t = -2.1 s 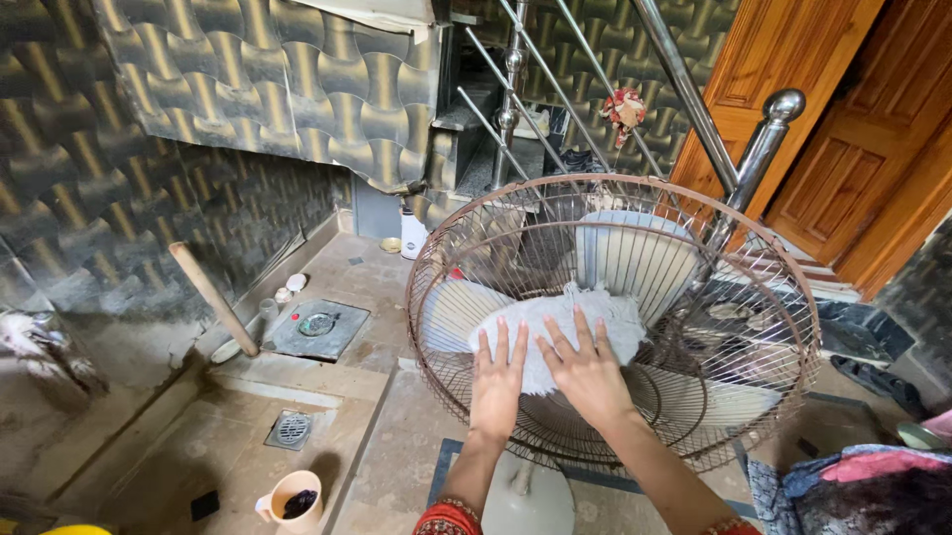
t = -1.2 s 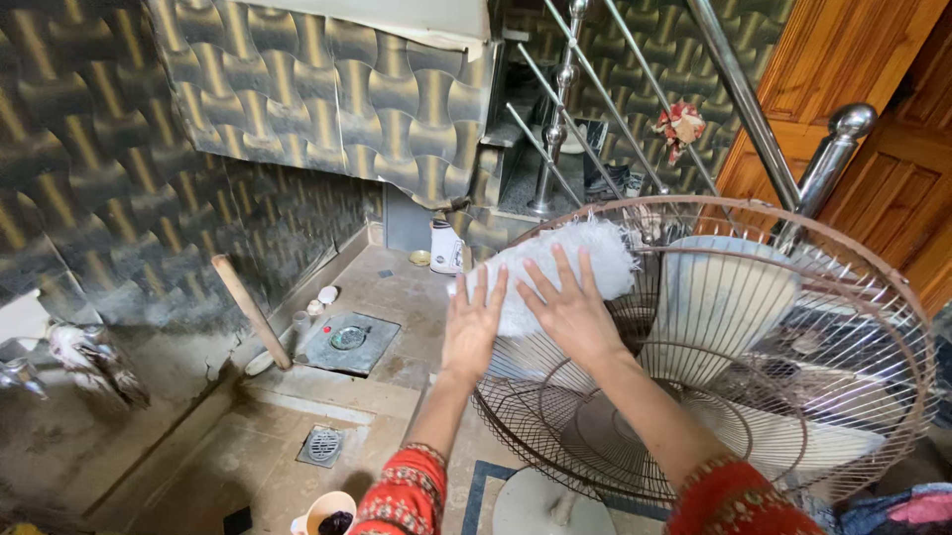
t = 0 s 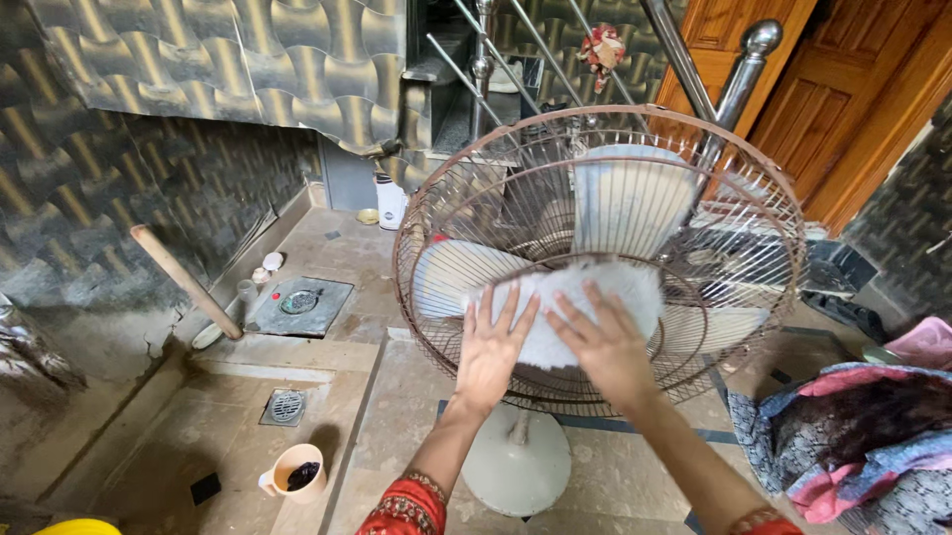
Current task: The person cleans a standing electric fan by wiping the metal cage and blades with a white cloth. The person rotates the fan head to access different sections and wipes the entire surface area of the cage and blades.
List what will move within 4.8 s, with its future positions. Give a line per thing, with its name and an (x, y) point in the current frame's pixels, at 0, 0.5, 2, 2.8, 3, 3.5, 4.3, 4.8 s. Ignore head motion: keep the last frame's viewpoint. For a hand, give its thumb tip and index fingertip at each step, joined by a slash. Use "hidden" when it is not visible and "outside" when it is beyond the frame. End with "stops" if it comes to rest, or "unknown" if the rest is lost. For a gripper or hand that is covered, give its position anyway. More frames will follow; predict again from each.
white cloth: (565, 309) (601, 296) (600, 335) (615, 342) (613, 340) (592, 386) (635, 336) (610, 378)
standing fan with metal cage: (598, 262) (600, 251) (604, 245) (595, 251) (592, 244) (603, 247) (596, 240) (578, 247)
left hand: (502, 338)/(537, 292) (550, 318)/(584, 282) (558, 343)/(578, 311) (573, 354)/(598, 315) (563, 362)/(578, 312) (540, 408)/(554, 368) (609, 345)/(632, 315) (581, 393)/(601, 365)
right hand: (590, 335)/(546, 312) (628, 327)/(593, 295) (617, 359)/(598, 317) (632, 360)/(614, 318) (620, 344)/(600, 312) (591, 393)/(570, 364) (652, 364)/(646, 319) (624, 409)/(614, 364)

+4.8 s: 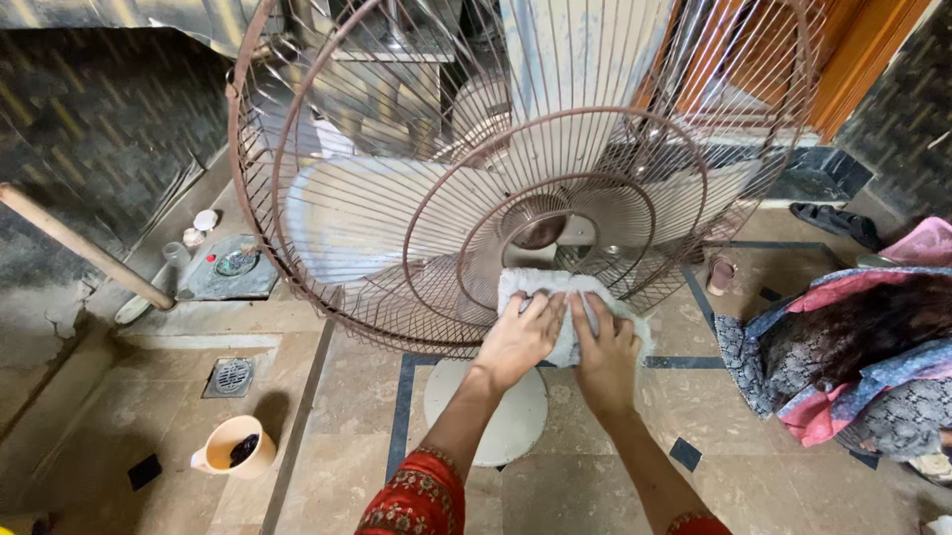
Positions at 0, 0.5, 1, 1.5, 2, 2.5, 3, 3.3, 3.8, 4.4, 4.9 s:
white cloth: (571, 314) (493, 324) (554, 326) (524, 336) (525, 367) (533, 331) (536, 334) (599, 240) outside (601, 139) outside
standing fan with metal cage: (524, 149) (543, 159) (544, 165) (533, 180) (546, 190) (547, 206) (528, 152) (537, 115) (559, 102) (561, 128) (562, 96)
left hand: (536, 334)/(560, 298) (453, 343)/(470, 303) (495, 358)/(527, 308) (486, 360)/(517, 329) (487, 384)/(513, 354) (497, 346)/(519, 313) (487, 355)/(515, 314) (523, 264)/(568, 206) outside (505, 189)/(565, 114) (532, 34)/outside
right hand: (591, 350)/(576, 296) (507, 339)/(486, 300) (572, 339)/(539, 306) (559, 364)/(528, 331) (553, 380)/(523, 358) (564, 348)/(528, 319) (576, 357)/(532, 319) (647, 262)/(600, 203) outside (663, 174)/(601, 99) (753, 31)/outside

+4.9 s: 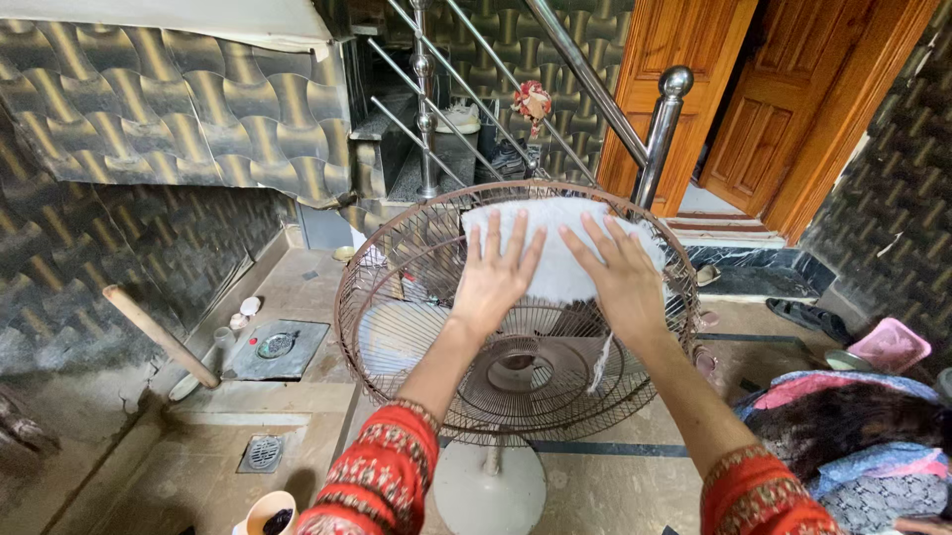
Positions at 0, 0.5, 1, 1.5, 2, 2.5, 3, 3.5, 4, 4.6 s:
white cloth: (561, 248) (539, 251) (571, 234) (599, 281) (567, 345) (591, 357) (624, 281) (598, 323) (629, 310) (637, 243)
standing fan with metal cage: (516, 312) (517, 313) (516, 314) (524, 312) (535, 314) (536, 323) (546, 319) (545, 310) (542, 307) (539, 325)
left hand: (502, 276)/(536, 231) (470, 264)/(520, 227) (495, 253)/(546, 210) (542, 297)/(584, 260) (526, 360)/(553, 326) (549, 368)/(574, 334) (588, 293)/(622, 254) (581, 336)/(602, 307) (604, 321)/(623, 288) (626, 246)/(640, 217)
right hand: (610, 283)/(564, 235) (581, 285)/(539, 234) (621, 269)/(579, 219) (641, 314)/(601, 270) (609, 376)/(571, 337) (641, 380)/(600, 348) (669, 319)/(634, 273) (633, 381)/(610, 327) (688, 348)/(654, 303) (700, 289)/(669, 233)

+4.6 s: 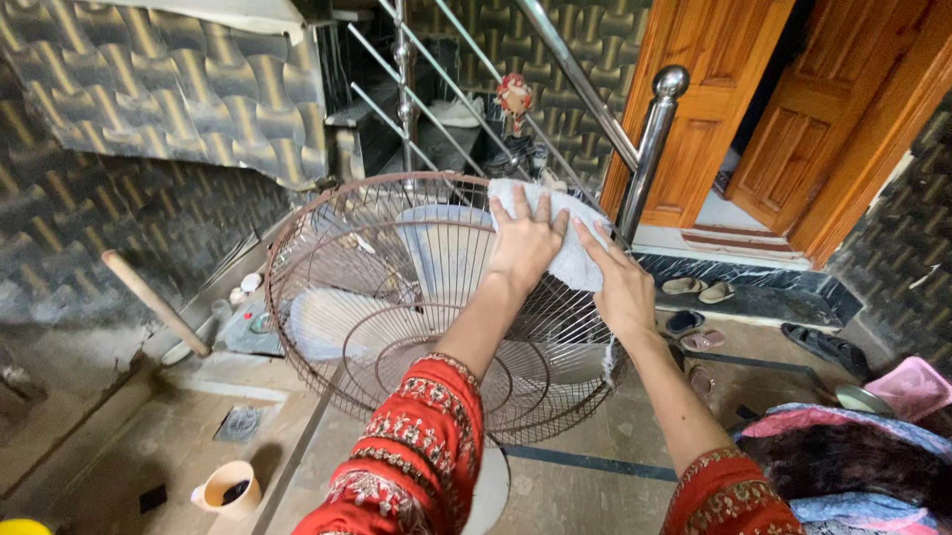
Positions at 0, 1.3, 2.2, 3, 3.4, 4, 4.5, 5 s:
white cloth: (553, 233) (526, 278) (489, 230) (495, 281) (489, 309) (459, 240) (460, 295) (451, 331)
left hand: (545, 236)/(563, 207) (483, 289)/(516, 252) (448, 252)/(469, 209) (452, 301)/(479, 262) (464, 321)/(481, 285) (414, 268)/(431, 220) (410, 321)/(437, 277) (404, 360)/(430, 311)
right hand: (612, 285)/(578, 224) (582, 308)/(532, 267) (544, 259)/(490, 222) (544, 313)/(494, 276) (556, 338)/(507, 298) (513, 267)/(452, 229) (506, 314)/(457, 285) (501, 345)/(451, 317)

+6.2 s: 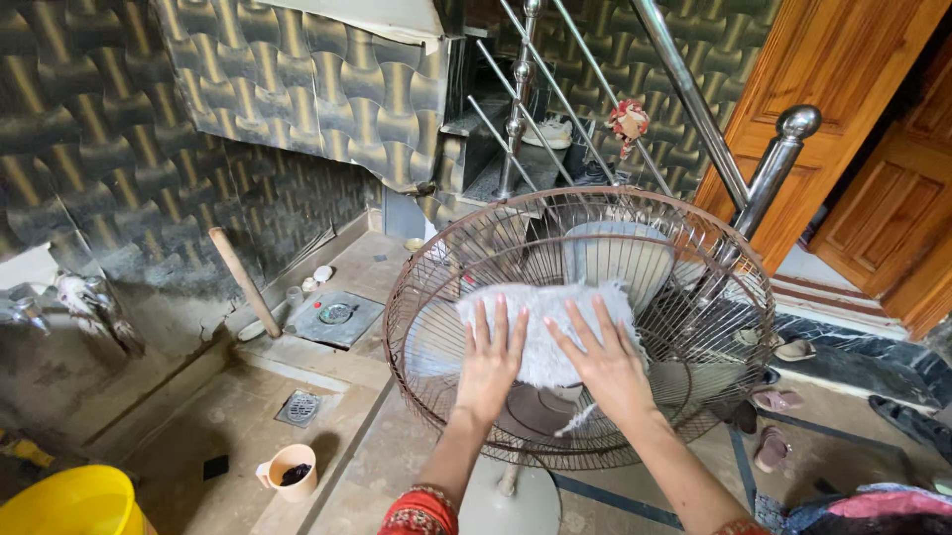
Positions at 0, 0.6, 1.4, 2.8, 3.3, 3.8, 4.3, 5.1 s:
white cloth: (547, 331) (524, 349) (506, 335) (736, 372) (817, 320) (843, 271) (810, 232) (766, 160)
standing fan with metal cage: (580, 327) (582, 323) (582, 322) (537, 323) stops
left hand: (500, 349)/(519, 305) (464, 387)/(484, 326) (437, 364)/(458, 310) (679, 386)/(714, 333) (777, 324)/(820, 276) (824, 269)/(858, 230) (813, 229)/(837, 193) (788, 167)/(795, 138)
right hand: (597, 354)/(548, 319) (576, 362)/(519, 334) (532, 350)/(487, 318) (834, 418)/(782, 360) (923, 357)/(892, 304) (934, 289)/(915, 248) (905, 233)/(887, 212) (820, 146)/(805, 124)

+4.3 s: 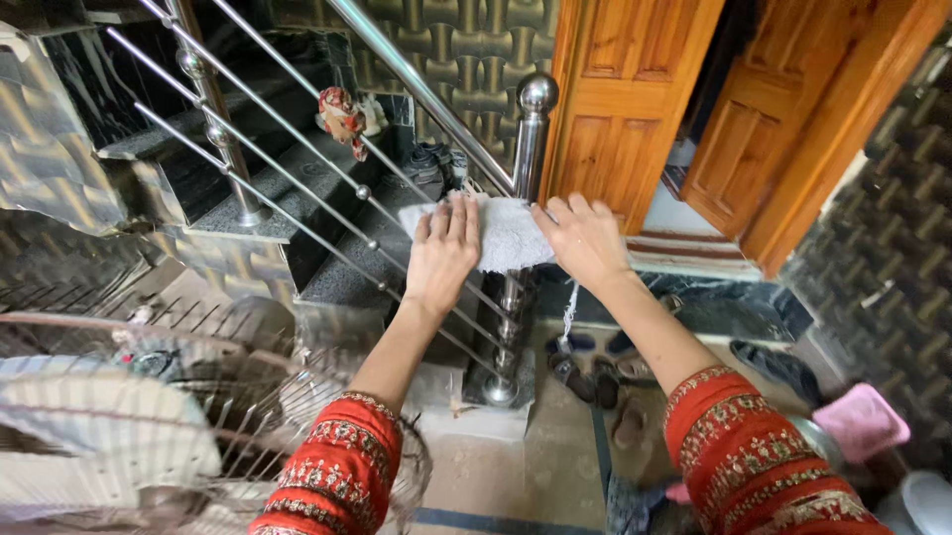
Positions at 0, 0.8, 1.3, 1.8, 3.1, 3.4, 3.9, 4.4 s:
white cloth: (498, 233) (495, 133) (481, 118) (484, 154) stops
left hand: (453, 245)/(467, 196) (480, 149)/(479, 111) (504, 147)/(503, 118) (528, 181)/(513, 141) (499, 243)/(479, 176) (461, 293)/(440, 217) (349, 406)/(311, 316) outside/(101, 467)
right hand: (558, 234)/(539, 209) (524, 114)/(504, 88) (513, 119)/(505, 108) (518, 146)/(520, 142) (511, 232)/(520, 178) (473, 276)/(487, 211) (353, 397)/(367, 318) outside/(231, 444)

